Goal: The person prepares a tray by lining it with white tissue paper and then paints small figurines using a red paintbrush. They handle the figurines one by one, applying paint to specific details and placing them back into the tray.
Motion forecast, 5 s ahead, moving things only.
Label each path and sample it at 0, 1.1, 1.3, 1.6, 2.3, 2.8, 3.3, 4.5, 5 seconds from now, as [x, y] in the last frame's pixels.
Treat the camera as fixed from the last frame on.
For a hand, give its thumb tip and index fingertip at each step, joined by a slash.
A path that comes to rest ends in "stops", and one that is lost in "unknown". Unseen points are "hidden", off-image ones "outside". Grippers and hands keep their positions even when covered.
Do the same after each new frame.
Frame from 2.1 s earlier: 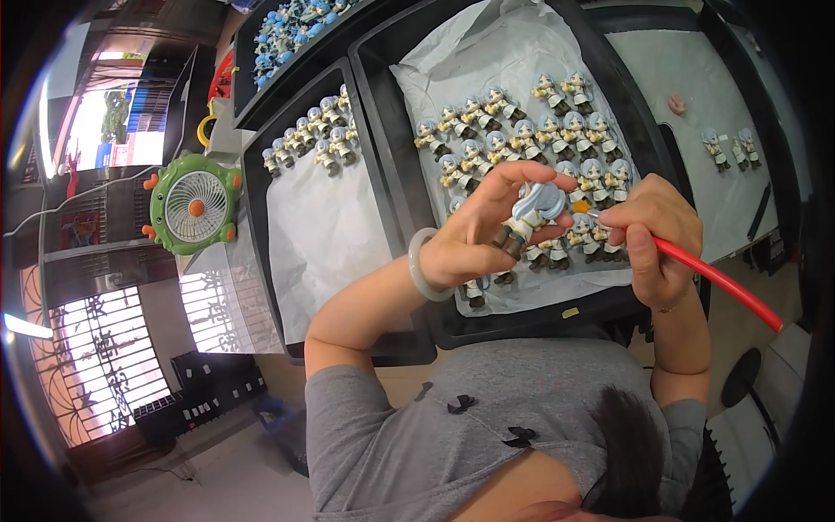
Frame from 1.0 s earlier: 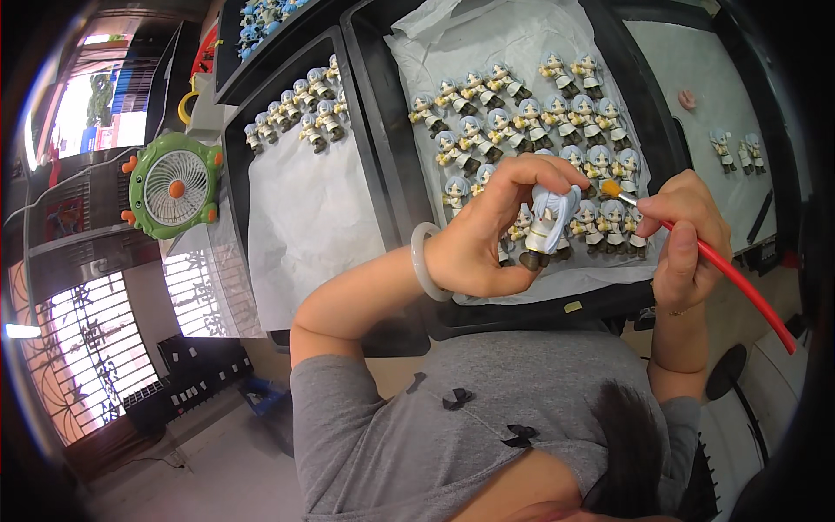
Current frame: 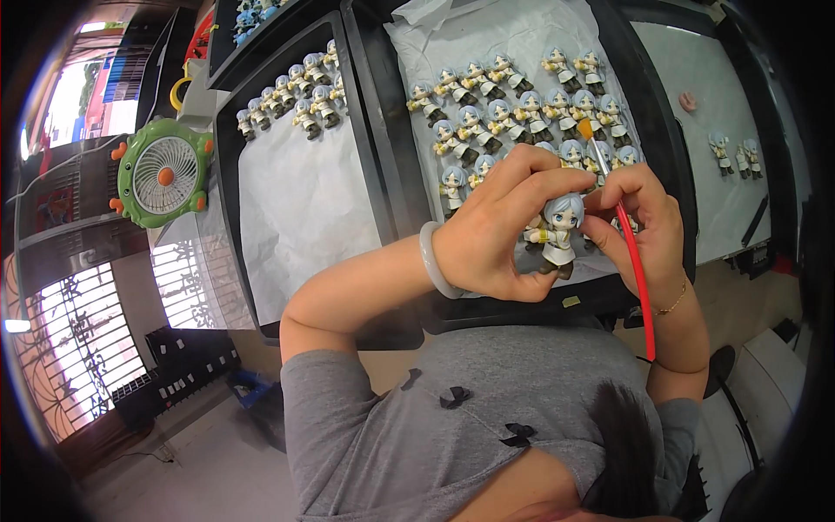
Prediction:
red paintbrush: [628, 235] [672, 216] [642, 222] [626, 215] [651, 199] [657, 203] [646, 199] stops
blue-haired figurine in white dress: [560, 235] [552, 235] [554, 234] [563, 219] [580, 221] [581, 225] [581, 219] hidden [280, 134]
left hand: [545, 265]/[588, 178] [567, 283]/[530, 203] [556, 271]/[535, 201] [563, 260]/[575, 174] [556, 265]/[582, 223] [558, 270]/[575, 230] [550, 262]/[596, 209] [324, 131]/[316, 91] [301, 142]/[288, 101]
right hand: [579, 222]/[604, 199] [623, 190]/[605, 177] [590, 202]/[591, 177] [576, 234]/[589, 175] [583, 239]/[581, 167] [581, 237]/[580, 172] [580, 235]/[584, 180] [603, 200]/[599, 173] unknown

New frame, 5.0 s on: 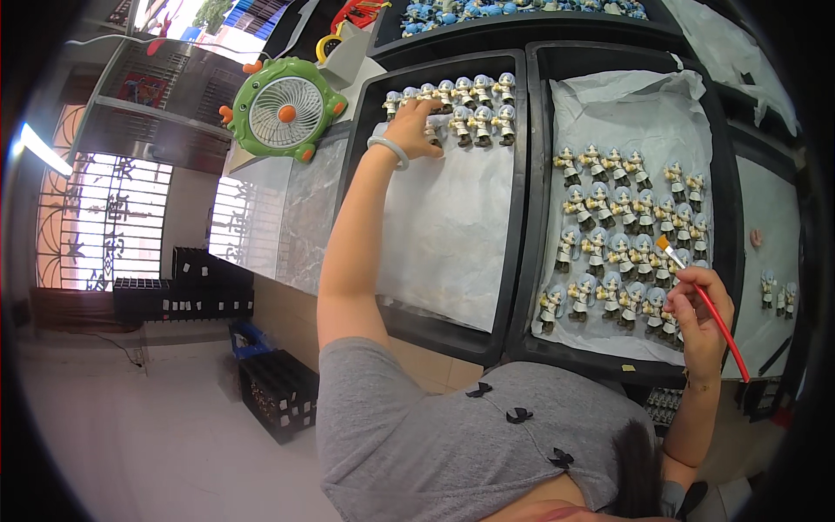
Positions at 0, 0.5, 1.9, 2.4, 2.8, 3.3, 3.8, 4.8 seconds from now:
red paintbrush: [708, 303] [707, 303] [709, 305] [711, 308] [721, 310] [736, 327] [773, 310] [765, 289]
blue-haired figurine in white dress: [432, 130] [435, 130] [440, 127] [444, 124] [468, 126] stops
blue-haired figurine in white dress: [637, 170] [637, 170] [637, 170] [637, 170] [637, 170] [645, 156] [639, 267] [636, 297]
left hand: [439, 146]/[443, 105] [436, 150]/[444, 112] [450, 147]/[452, 102] [440, 144]/[451, 108] [559, 130]/[576, 108] [650, 139]/[658, 134] [609, 301]/[670, 229] [619, 318]/[673, 267]

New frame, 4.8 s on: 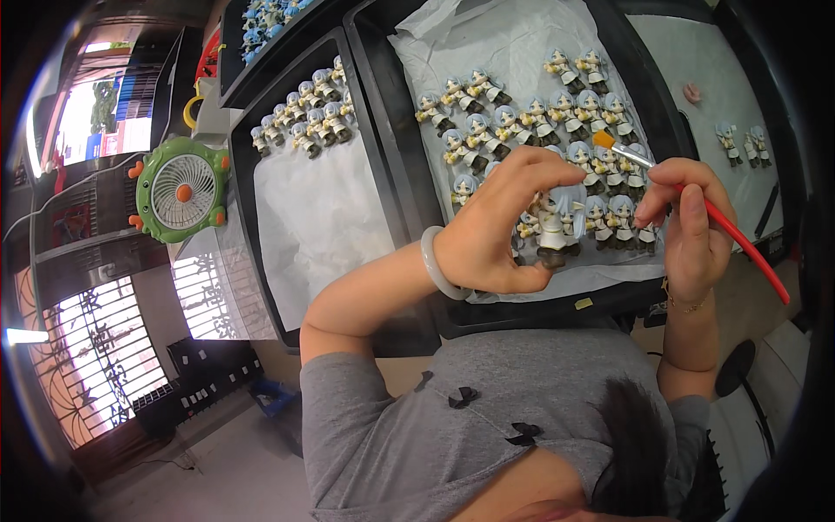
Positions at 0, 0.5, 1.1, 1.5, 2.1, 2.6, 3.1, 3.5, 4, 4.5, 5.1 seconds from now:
red paintbrush: [708, 206] [693, 208] [667, 257] [794, 223] [740, 176] [702, 144] stops
blue-haired figurine in white dress: [552, 228] [555, 232] [550, 227] [555, 228] [534, 224] [548, 215] [549, 220] [552, 224] stops
black utility knife: [766, 211] [766, 211] [766, 211] [766, 211] [766, 211] [772, 197] [701, 191] [634, 214] [595, 249] hidden hidden
left hand: [542, 258]/[579, 178] [551, 268]/[570, 188] [555, 268]/[559, 193] [553, 268]/[572, 189] [537, 259]/[554, 177] [550, 255]/[565, 163] [550, 267]/[569, 155] [546, 291]/[551, 167] [549, 287]/[556, 169] [549, 282]/[556, 168] [553, 280]/[558, 171]
right hand: [696, 184]/[653, 171] [701, 190]/[654, 179] [644, 249]/[628, 249] unknown

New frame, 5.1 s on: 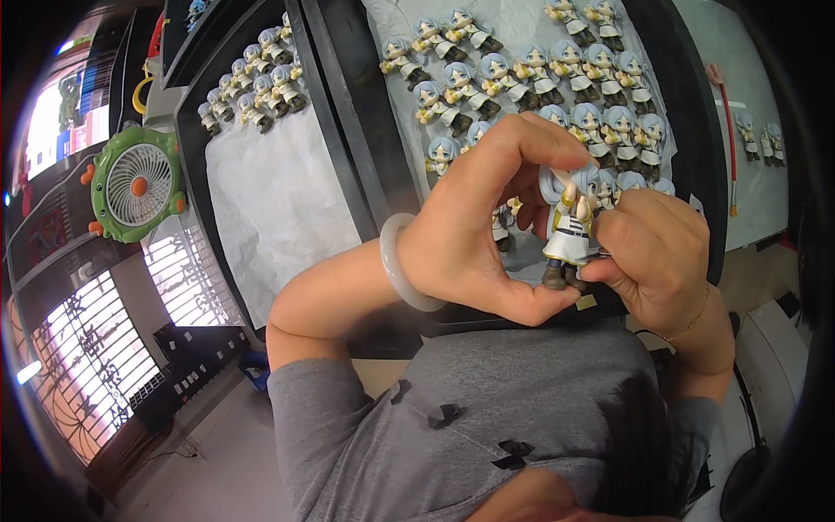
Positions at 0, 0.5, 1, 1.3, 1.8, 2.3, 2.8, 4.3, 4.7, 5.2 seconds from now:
black utility knife: hidden hidden hidden hidden hidden [665, 205] [611, 256] [600, 252] hidden hidden
left hand: [560, 296]/[580, 160] [562, 294]/[577, 158] [562, 295]/[577, 160] [560, 295]/[575, 160] [562, 295]/[577, 160] [565, 289]/[575, 143] [562, 293]/[587, 154] [555, 288]/[582, 150] [557, 292]/[586, 153] [564, 297]/[598, 153]
right hand: [567, 277]/[607, 239] [567, 276]/[602, 236] [566, 273]/[600, 235] [568, 277]/[596, 234] [565, 276]/[598, 234] [634, 230]/[630, 204] [579, 279]/[619, 244] [569, 272]/[613, 240] [569, 274]/[612, 242] [567, 275]/[607, 231]

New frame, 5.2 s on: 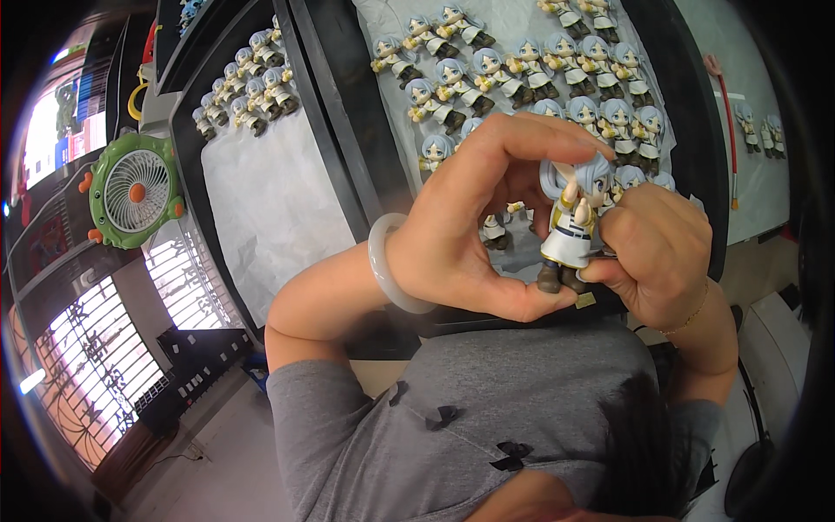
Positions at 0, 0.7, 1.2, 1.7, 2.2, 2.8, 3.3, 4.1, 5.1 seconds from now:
left hand: [562, 299]/[594, 150] [562, 297]/[593, 149] [561, 298]/[592, 146] [559, 297]/[589, 147] [562, 293]/[587, 144] [560, 287]/[582, 143] stops
right hand: [565, 276]/[605, 230] [563, 276]/[604, 232] [562, 278]/[601, 232] [563, 275]/[602, 233] [564, 265]/[600, 229] [565, 261]/[598, 228] [565, 256]/[598, 227] stops

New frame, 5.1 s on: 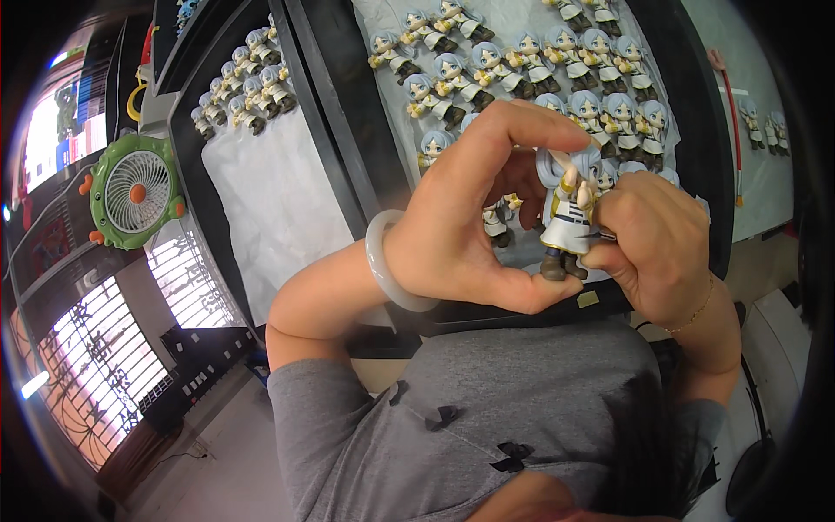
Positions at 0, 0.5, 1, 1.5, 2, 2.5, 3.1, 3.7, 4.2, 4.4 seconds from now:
blue-haired figurine in white dress: [569, 215] [570, 216] [567, 213] [567, 212] [559, 190] [540, 182] [553, 184] [565, 193] stops
black utility knife: hidden hidden hidden hidden [664, 198] [710, 253] [640, 213] hidden hidden hidden
left hand: [561, 282]/[582, 141] [561, 284]/[582, 139] [563, 282]/[579, 140] [562, 278]/[577, 140] [557, 267]/[556, 113] [543, 257]/[532, 104] [544, 290]/[558, 77] [543, 307]/[573, 86] [543, 300]/[569, 85] [550, 292]/[574, 95]
right hand: [570, 252]/[597, 219] [569, 257]/[600, 229] [569, 256]/[595, 226] [571, 254]/[598, 226] [635, 226]/[641, 198] [721, 291]/[701, 125] [612, 233]/[623, 188] [558, 259]/[607, 226] [556, 257]/[601, 221] [553, 254]/[600, 219]

